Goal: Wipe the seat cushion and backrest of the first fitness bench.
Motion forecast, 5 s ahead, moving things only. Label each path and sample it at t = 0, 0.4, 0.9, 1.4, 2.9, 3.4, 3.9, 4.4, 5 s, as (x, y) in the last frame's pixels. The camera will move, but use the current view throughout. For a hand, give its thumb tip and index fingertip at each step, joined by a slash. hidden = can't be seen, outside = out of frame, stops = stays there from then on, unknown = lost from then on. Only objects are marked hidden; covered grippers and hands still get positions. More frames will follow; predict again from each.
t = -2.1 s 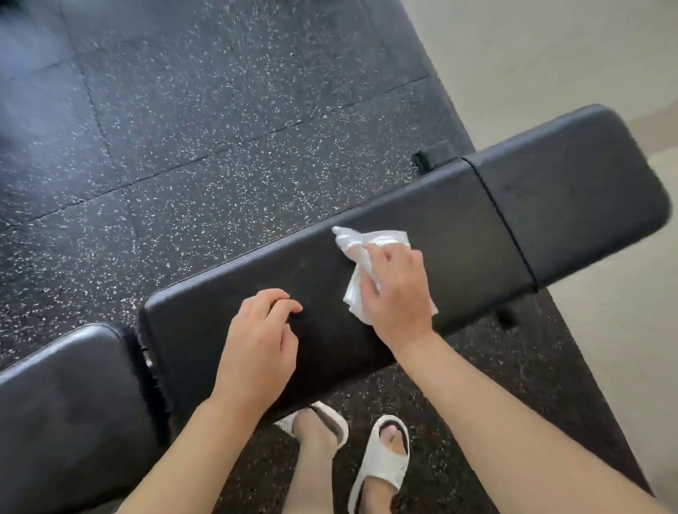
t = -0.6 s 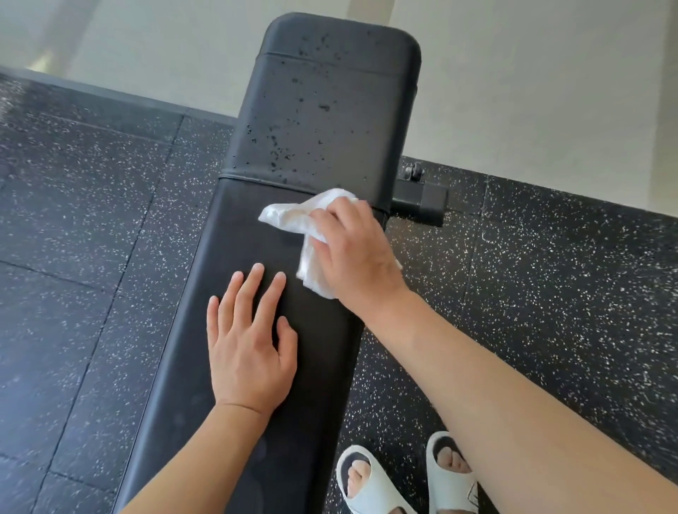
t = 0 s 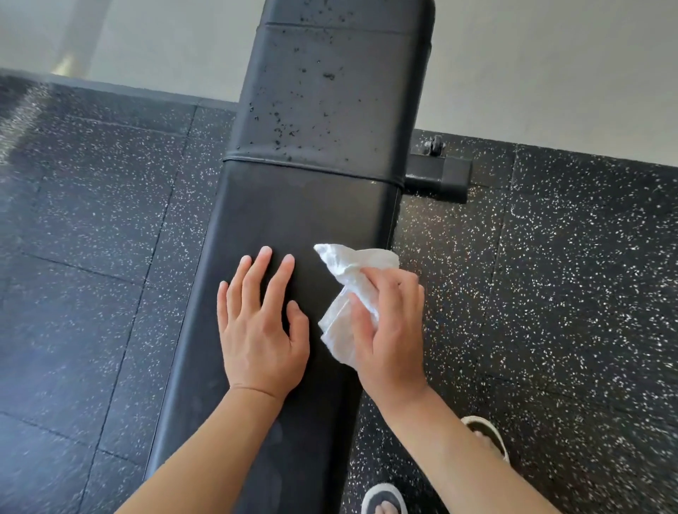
white cleaning cloth: (353, 294) (367, 229) (347, 358) (376, 232) (377, 245) (371, 280) (339, 450) (339, 371) (332, 409)
left hand: (286, 304)/(283, 259) (286, 304)/(284, 261) (285, 305)/(285, 259) (286, 305)/(283, 260) (285, 304)/(282, 260) (284, 305)/(282, 261) (287, 305)/(286, 263) (256, 472)/(269, 420) (253, 469)/(267, 420)
right hand: (359, 294)/(358, 267) (380, 237)/(385, 213) (358, 357)/(357, 331) (385, 238)/(393, 215) (387, 244)/(398, 236) (381, 277)/(389, 269) (349, 446)/(357, 421) (347, 384)/(353, 360) (343, 417)/(353, 395)

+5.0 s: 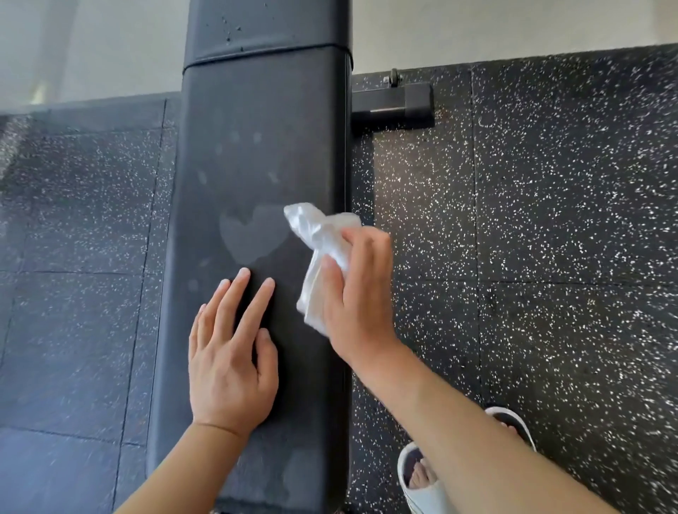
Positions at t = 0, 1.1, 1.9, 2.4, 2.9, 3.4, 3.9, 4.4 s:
white cleaning cloth: (323, 258) (323, 419) (223, 227) (200, 143) (190, 138) (297, 100) (280, 67) (178, 77)
left hand: (257, 329)/(263, 282) (259, 331)/(264, 284) (255, 330)/(236, 297) (263, 333)/(243, 298) (221, 250)/(209, 232) (221, 172)/(197, 160) (184, 125)/(188, 139) (185, 123)/(187, 140)
right hand: (336, 263)/(340, 239) (337, 418)/(333, 395) (214, 228)/(210, 214) (185, 136)/(185, 128) (183, 136)/(186, 133) (298, 102)/(284, 101) (282, 69)/(268, 70) (156, 72)/(165, 72)

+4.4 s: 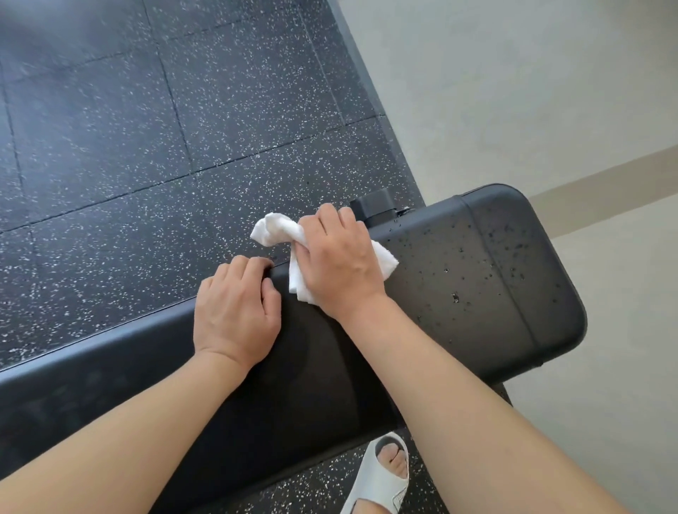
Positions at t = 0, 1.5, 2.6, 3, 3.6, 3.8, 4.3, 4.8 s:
white cleaning cloth: (310, 254) (410, 222) (411, 309) (351, 303) (376, 357) (373, 271) (455, 345) (313, 250)
right hand: (303, 234)/(312, 236) (407, 209)/(417, 214) (415, 304)/(412, 292) (343, 300)/(345, 288) (367, 359)/(366, 344) (369, 264)/(373, 256) (453, 346)/(442, 336) (303, 235)/(313, 238)

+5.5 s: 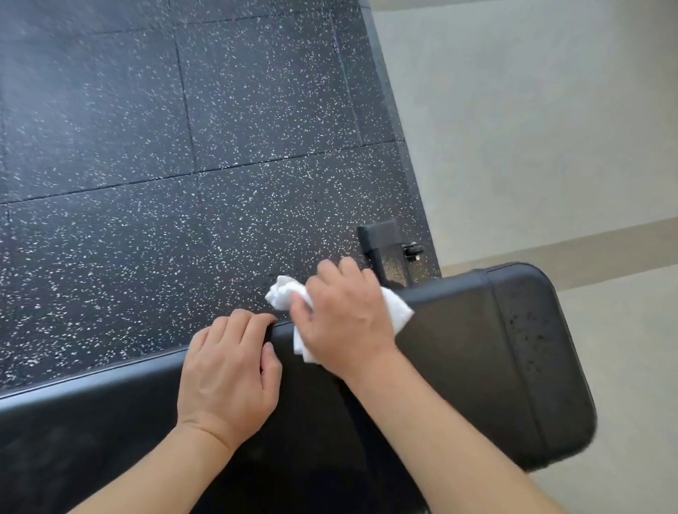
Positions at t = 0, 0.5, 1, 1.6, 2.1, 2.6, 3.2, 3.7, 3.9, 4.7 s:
white cleaning cloth: (320, 315) (386, 294) (407, 305) (355, 405) (406, 359) (442, 464) outside (544, 460) (455, 483) (427, 498)
left hand: (266, 347)/(266, 325) (265, 349)/(266, 326) (266, 346)/(266, 324) (269, 348)/(267, 324) (268, 350)/(269, 325) (269, 356)/(283, 321) (443, 423)/(470, 399) (434, 414)/(466, 396) stops
right hand: (302, 288)/(321, 303) (373, 269)/(387, 287) (404, 280)/(416, 293) (343, 404)/(355, 399) (407, 351)/(419, 352) (448, 472)/(453, 466) outside (552, 480)/(555, 460) (454, 499)/(459, 488) (426, 504)/(440, 496)

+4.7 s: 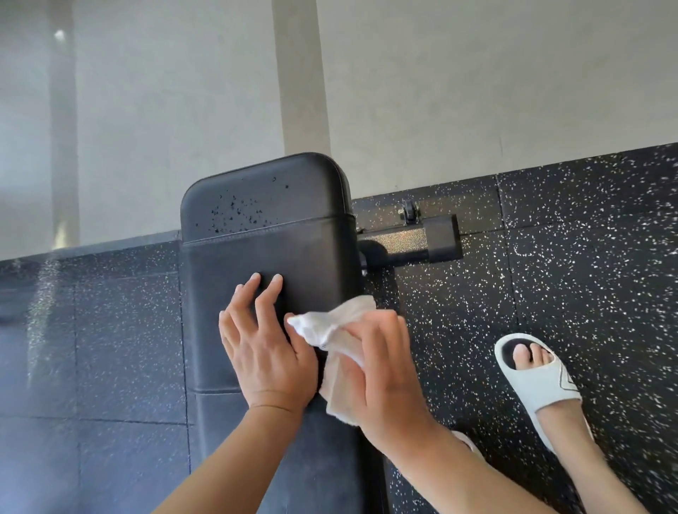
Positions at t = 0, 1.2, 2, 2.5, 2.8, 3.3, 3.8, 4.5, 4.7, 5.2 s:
white cleaning cloth: (341, 348) (273, 281) (242, 345) (192, 339) (263, 341) (292, 223) (169, 233) (227, 205) (176, 222) (273, 206)
left hand: (285, 319)/(276, 283) (242, 342)/(226, 314) (213, 397)/(198, 377) (219, 430)/(197, 409) (196, 409)/(178, 375) (209, 275)/(190, 265) (216, 278)/(196, 270) stops
right hand: (351, 347)/(342, 334) (262, 286)/(262, 276) (235, 348)/(237, 346) (182, 343)/(186, 336) (258, 344)/(257, 347) (292, 230)/(284, 225) (152, 239)/(163, 229) (217, 206)/(218, 202) (145, 222)/(154, 216) (269, 203)/(262, 202)

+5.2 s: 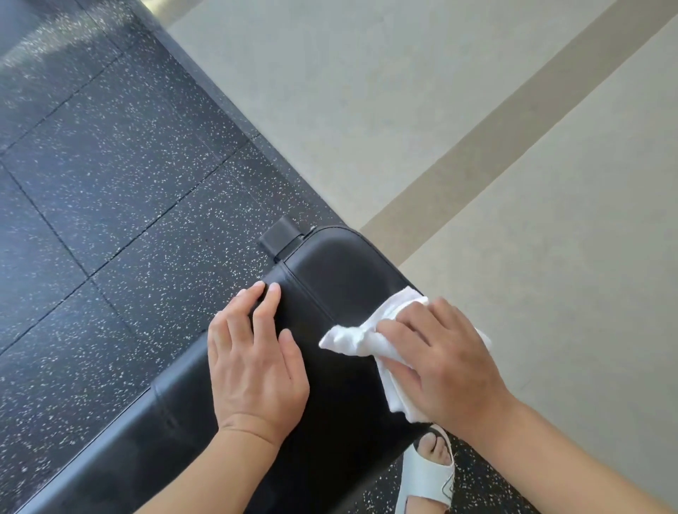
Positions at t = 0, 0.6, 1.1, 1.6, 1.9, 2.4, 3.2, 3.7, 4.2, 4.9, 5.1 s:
white cleaning cloth: (391, 344) (305, 257) (272, 265) (334, 229) (332, 231) (363, 242) (398, 292) (410, 289) (456, 312) (460, 365) (399, 428)
right hand: (391, 338)/(386, 325) (292, 241)/(306, 237) (241, 263)/(274, 262) (319, 215)/(328, 225) (320, 214)/(332, 225) (359, 222)/(366, 235) (399, 290)/(398, 265) (412, 270)/(428, 301) (468, 314)/(473, 309) (470, 380)/(473, 367) (401, 438)/(414, 420)

